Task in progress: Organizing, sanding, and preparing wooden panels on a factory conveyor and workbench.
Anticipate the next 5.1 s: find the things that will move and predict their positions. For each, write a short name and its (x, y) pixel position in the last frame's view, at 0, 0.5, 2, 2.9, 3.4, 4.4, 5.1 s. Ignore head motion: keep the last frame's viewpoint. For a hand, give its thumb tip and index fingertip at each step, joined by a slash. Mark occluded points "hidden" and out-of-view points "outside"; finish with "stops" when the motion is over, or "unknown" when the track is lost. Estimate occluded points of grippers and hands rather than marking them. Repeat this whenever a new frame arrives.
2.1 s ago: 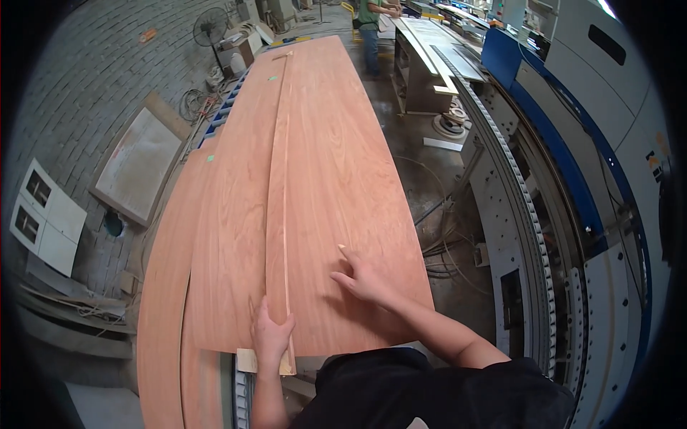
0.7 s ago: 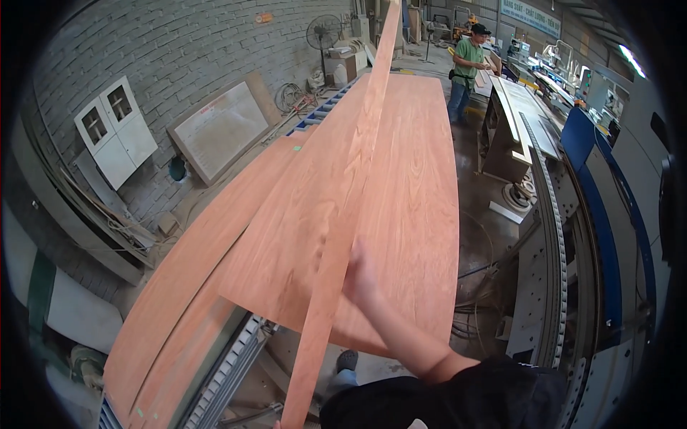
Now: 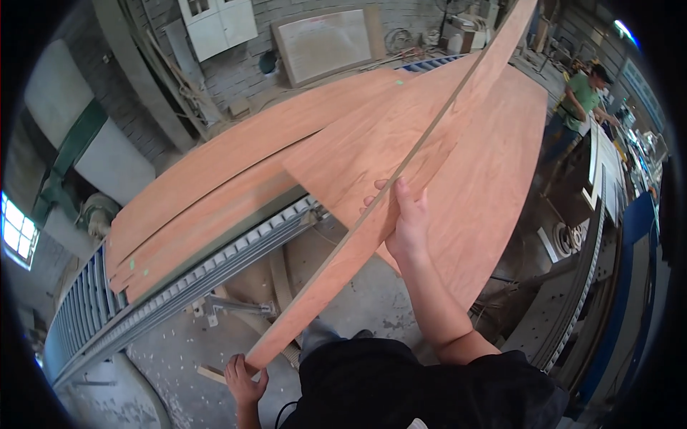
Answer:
long narrow wooden strip: (403, 193) (238, 157) (212, 158) (224, 129) stops
small mitred reddish wood piece: hidden hidden (205, 69) (388, 72) stops
piece of masking tape: hidden hidden (323, 66) (397, 77) stops
small mitred pale wood piece: (211, 374) (103, 307) (114, 218) (130, 200) stops
left hand: (261, 370)/(240, 355) (170, 344)/(152, 336) (151, 233)/(144, 221) (263, 208)/(269, 200) (281, 207)/(286, 205) (264, 209)/(277, 209) (233, 184)/(233, 184)
right hand: (403, 178)/(400, 173) (258, 159)/(260, 158) (269, 213)/(272, 207) (258, 217)/(261, 207) (273, 226)/(277, 218) (266, 236)/(266, 209) (254, 219)/(251, 203)

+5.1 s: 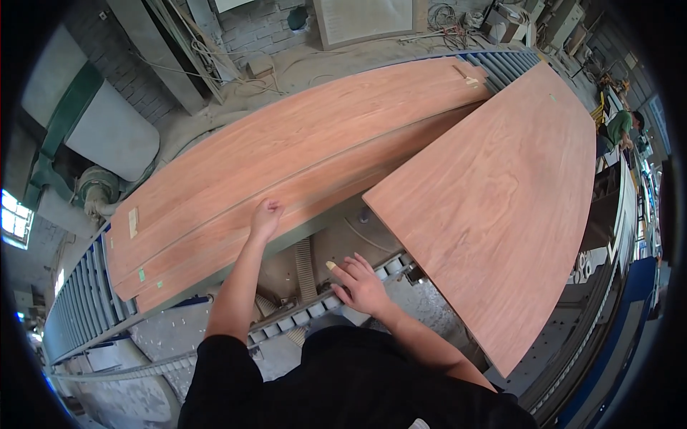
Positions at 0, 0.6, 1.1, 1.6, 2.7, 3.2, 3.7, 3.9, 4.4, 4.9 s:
long narrow wooden strip: (288, 172) (312, 131) (307, 135) (274, 162) (237, 174) (285, 129) (280, 134) (278, 135) (282, 127) (281, 129)
small mitred reddish wood piece: (460, 72) (455, 67) (451, 71) (430, 88) (374, 101) (373, 100) (361, 104) stops
piece of masking tape: (471, 80) (466, 75) (461, 80) (443, 99) (385, 119) (381, 124) (373, 134) (373, 133) (378, 130) (367, 133)
small mitred pale wood piece: (133, 222) (140, 211) (128, 236) hidden hidden hidden hidden hidden hidden hidden
left hand: (282, 205)/(279, 203) (295, 146)/(293, 133) (271, 168)/(269, 154) (228, 202)/(224, 182) (215, 204)/(210, 190) (302, 171)/(295, 155) (291, 179)/(284, 160) stops
right hand: (337, 286)/(334, 266) (340, 287)/(339, 265) (340, 287)/(339, 266) (342, 286)/(342, 266) (367, 263)/(363, 245) (384, 116)/(379, 111) (370, 121)/(361, 124) (371, 120)/(361, 122) (407, 126)/(393, 124) (370, 129)/(363, 113)

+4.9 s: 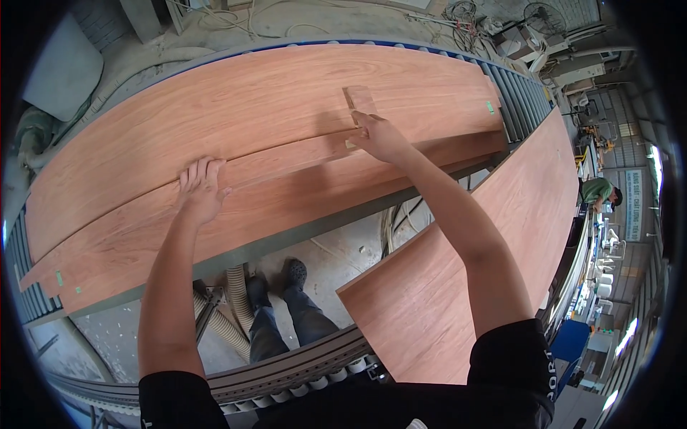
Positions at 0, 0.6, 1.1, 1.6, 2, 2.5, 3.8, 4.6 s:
long narrow wooden strip: (201, 188) (200, 188) (203, 187) (213, 174) (210, 165) (220, 153) (221, 160) (202, 169)
small mitred reddish wood piece: (360, 103) (360, 103) (360, 103) (371, 104) (373, 100) (368, 95) (363, 129) (367, 133)
piece of masking tape: (353, 143) (358, 141) (402, 126) (406, 132) (393, 139) (390, 139) (375, 149) (393, 176)
left hand: (225, 190)/(219, 160) (224, 190)/(218, 161) (228, 190)/(220, 159) (227, 185)/(215, 154) (224, 183)/(213, 151) (235, 170)/(220, 138) (242, 175)/(227, 142) (292, 153)/(278, 126)
right hand: (359, 139)/(356, 110) (366, 135)/(356, 109) (422, 112)/(423, 96) (418, 113)/(414, 105) (386, 136)/(380, 130) (383, 135)/(381, 136) (378, 132)/(373, 129) (397, 150)/(391, 122)

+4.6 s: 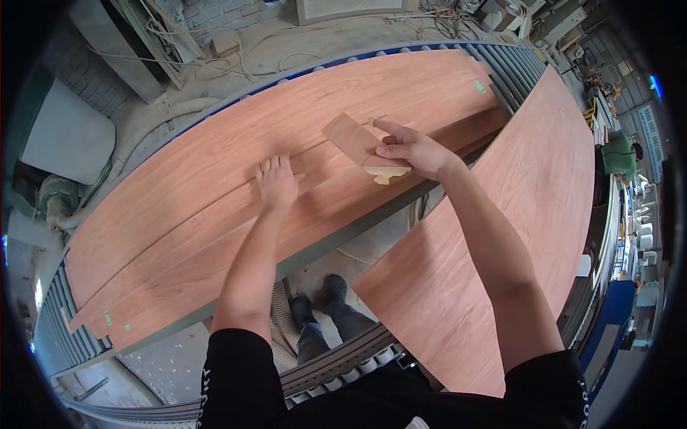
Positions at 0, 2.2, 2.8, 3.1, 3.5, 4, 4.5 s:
long narrow wooden strip: (231, 206) (212, 211) (212, 211) (221, 212) (233, 193) (221, 186) (221, 186)
small mitred reddish wood piece: (360, 145) (237, 311) (215, 175) (210, 178) stops
piece of masking tape: (383, 176) (479, 317) (509, 374) (510, 371) (515, 357) (471, 355) (340, 410)
left hand: (302, 177)/(285, 157) (230, 336)/(231, 309) (217, 211)/(193, 175) (188, 251)/(173, 226) (229, 205)/(222, 185) (206, 238)/(192, 225) (328, 405)/(357, 389)
right hand: (377, 153)/(373, 130) (469, 332)/(480, 277) (511, 377)/(528, 340) (514, 369)/(527, 339) (518, 356)/(527, 322) (478, 352)/(484, 322) (332, 417)/(326, 418)

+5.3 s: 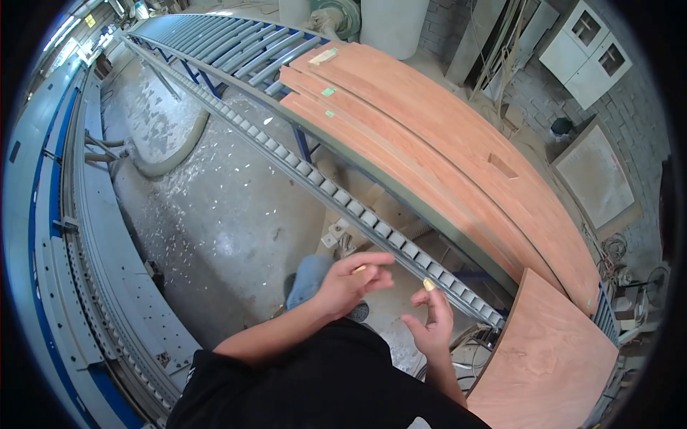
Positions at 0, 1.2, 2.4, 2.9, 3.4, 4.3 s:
left hand: (374, 262)/(386, 253) (259, 76)/(264, 75) (322, 67)/(324, 64) stops
right hand: (396, 317)/(421, 282) (326, 77)/(339, 69) (353, 70)/(360, 67) stops

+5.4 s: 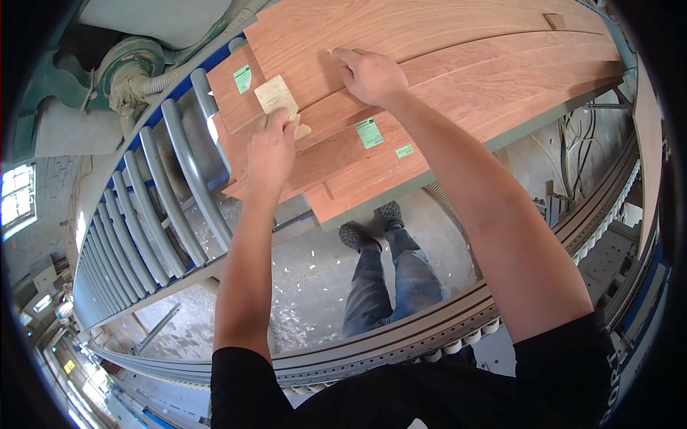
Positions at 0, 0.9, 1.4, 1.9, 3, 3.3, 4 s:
left hand: (293, 124)/(283, 115) (290, 127)/(288, 121) (282, 151)/(280, 151) (254, 148)/(247, 147) (316, 134)/(286, 125) (309, 132)/(283, 124) (309, 132)/(281, 125)

